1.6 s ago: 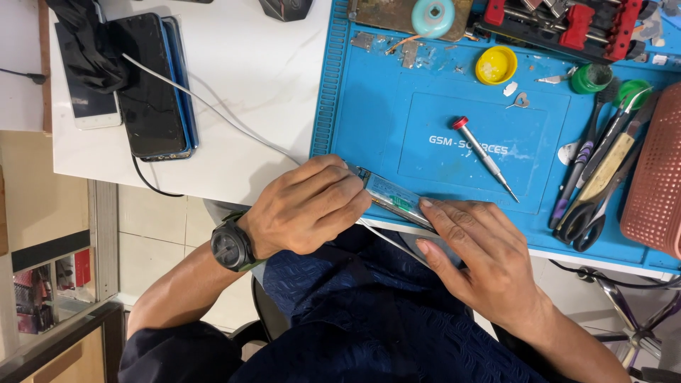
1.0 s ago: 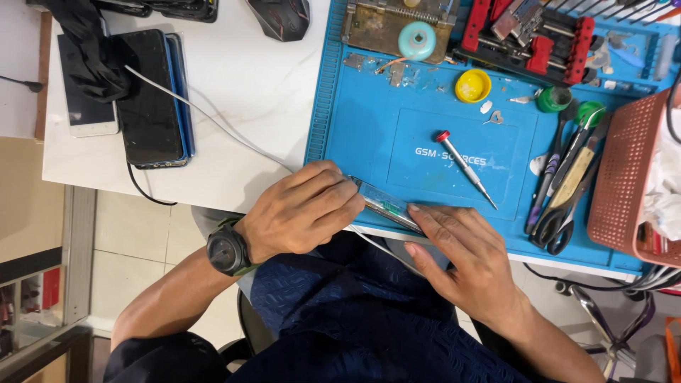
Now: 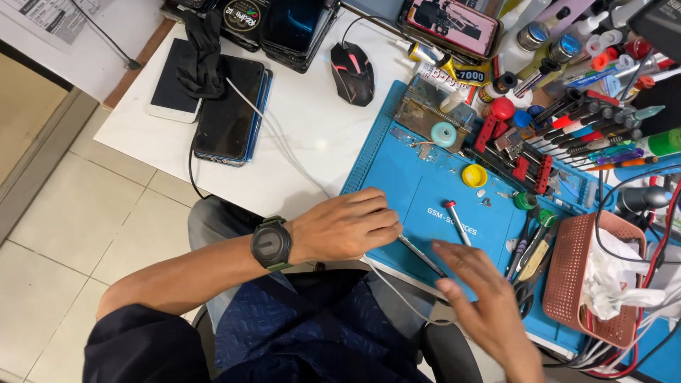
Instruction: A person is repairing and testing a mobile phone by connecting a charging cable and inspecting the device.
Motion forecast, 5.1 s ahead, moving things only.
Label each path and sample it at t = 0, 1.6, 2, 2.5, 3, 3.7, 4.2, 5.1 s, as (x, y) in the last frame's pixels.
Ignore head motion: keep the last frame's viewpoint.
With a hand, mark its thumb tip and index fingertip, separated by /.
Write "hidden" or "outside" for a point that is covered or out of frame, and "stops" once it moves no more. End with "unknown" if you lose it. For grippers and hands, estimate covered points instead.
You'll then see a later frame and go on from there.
black smartphone with open back: (415, 251) (352, 198) (351, 197) (352, 198) (410, 238) stops
left hand: (395, 225)/(395, 229) (398, 222)/(375, 233) (395, 218)/(377, 232) (396, 217)/(378, 234) (402, 215)/(386, 229) (395, 215)/(393, 225) stops
right hand: (440, 283)/(433, 247) outside (394, 13)/(389, 22) unknown

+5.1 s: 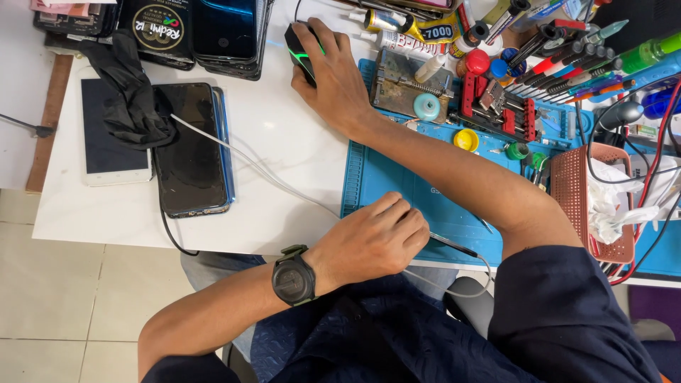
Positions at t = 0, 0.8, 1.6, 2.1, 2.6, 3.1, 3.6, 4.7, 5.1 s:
black LED computer mouse: (304, 51) (306, 52) (304, 52) (305, 50) (304, 51) (306, 45) (305, 47) (307, 70) (306, 72)
left hand: (414, 218)/(414, 226) (426, 225)/(418, 232) (419, 220)/(414, 230) (418, 220)/(413, 231) (423, 224)/(415, 233) (423, 225)/(415, 233) (421, 225)/(413, 234) (426, 231)/(409, 239) (420, 227)/(410, 237)
right hand: (297, 67)/(296, 26) (296, 69)/(293, 27) (296, 66)/(295, 32) (297, 66)/(296, 32) (297, 67)/(296, 32) (295, 60)/(297, 27) (295, 62)/(299, 29) (300, 71)/(300, 44) (301, 77)/(298, 42)

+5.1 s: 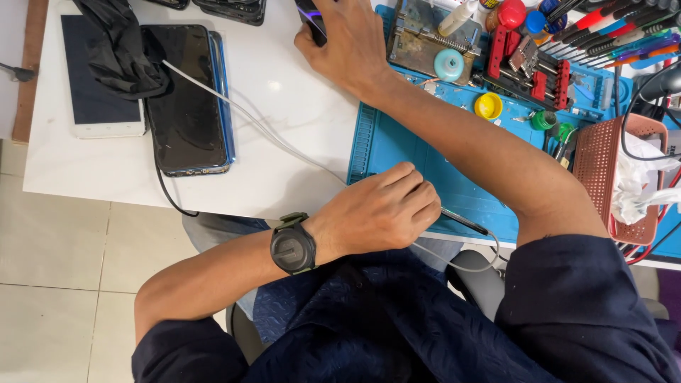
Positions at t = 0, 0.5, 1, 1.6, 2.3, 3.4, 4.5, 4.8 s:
black LED computer mouse: (313, 18) (311, 15) (311, 15) (309, 12) (309, 11) (310, 14) (316, 8) (327, 31)
right hand: (308, 23)/outside (300, 16)/outside (304, 17)/outside (299, 14)/outside (303, 14)/outside (303, 13)/outside outside outside

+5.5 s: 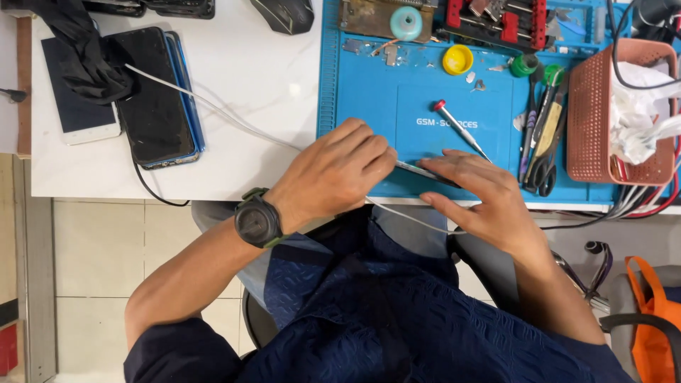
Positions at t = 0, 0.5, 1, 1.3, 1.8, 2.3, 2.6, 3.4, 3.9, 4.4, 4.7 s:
left hand: (378, 149)/(383, 158) (355, 159)/(386, 162) (352, 159)/(388, 162) (352, 156)/(388, 161) (354, 154)/(387, 162) (362, 150)/(399, 155) (380, 156)/(413, 124) (382, 152)/(404, 111) (380, 156)/(402, 123) (379, 158)/(402, 126) (371, 150)/(407, 124)
right hand: (423, 198)/(422, 167) (429, 187)/(422, 173) stops

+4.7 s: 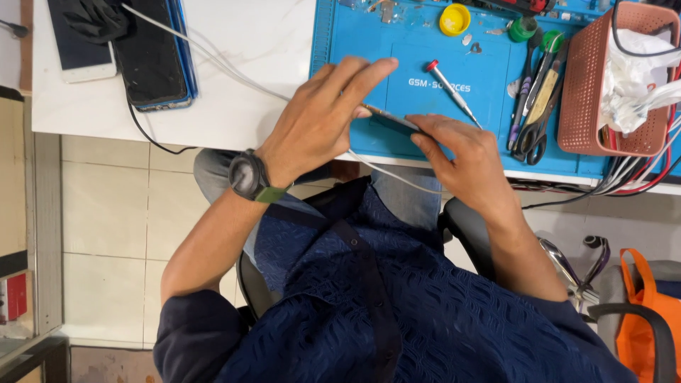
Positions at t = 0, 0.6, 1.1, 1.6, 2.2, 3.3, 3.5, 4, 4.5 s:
black smartphone with open back: (389, 119) (385, 91) (269, 119) (237, 126) (257, 126) (238, 119) (203, 53) (62, 141) (115, 149)
white charging cable: (366, 163) (366, 163) (366, 163) (339, 242) (341, 248) (332, 239) (313, 226) (271, 249) (291, 256)
left hand: (358, 97)/(390, 64) (279, 94)/(366, 20) (217, 143)/(293, 84) (191, 153)/(259, 89) (208, 147)/(283, 94) (192, 139)/(272, 94) (156, 77)/(243, 36) (27, 176)/(111, 89) (73, 167)/(195, 118)
right hand: (415, 136)/(410, 118) (446, 133)/(435, 111) (346, 167)/(340, 157) (327, 200)/(330, 222) (329, 199)/(331, 207) (321, 197)/(320, 198) (295, 159)/(296, 169) (213, 201)/(244, 217) (253, 217)/(277, 239)

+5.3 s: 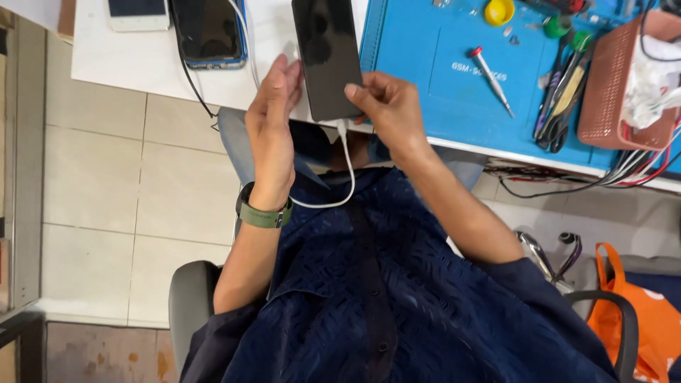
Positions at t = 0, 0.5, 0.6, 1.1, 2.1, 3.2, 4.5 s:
black smartphone with open back: (329, 53) (332, 60) (335, 66) (330, 82) (331, 58) stops
left hand: (280, 81)/(283, 57) (217, 152)/(222, 130) (195, 161)/(200, 139) (153, 200)/(156, 179) (297, 213)/(291, 253) (296, 213)/(299, 220) (331, 287)/(316, 288)
right hand: (348, 88)/(343, 86) (348, 81)/(354, 91) (349, 77)/(366, 95) (348, 79)/(364, 96) (373, 218)/(390, 234) (388, 171)/(405, 193) (417, 288)/(426, 287)

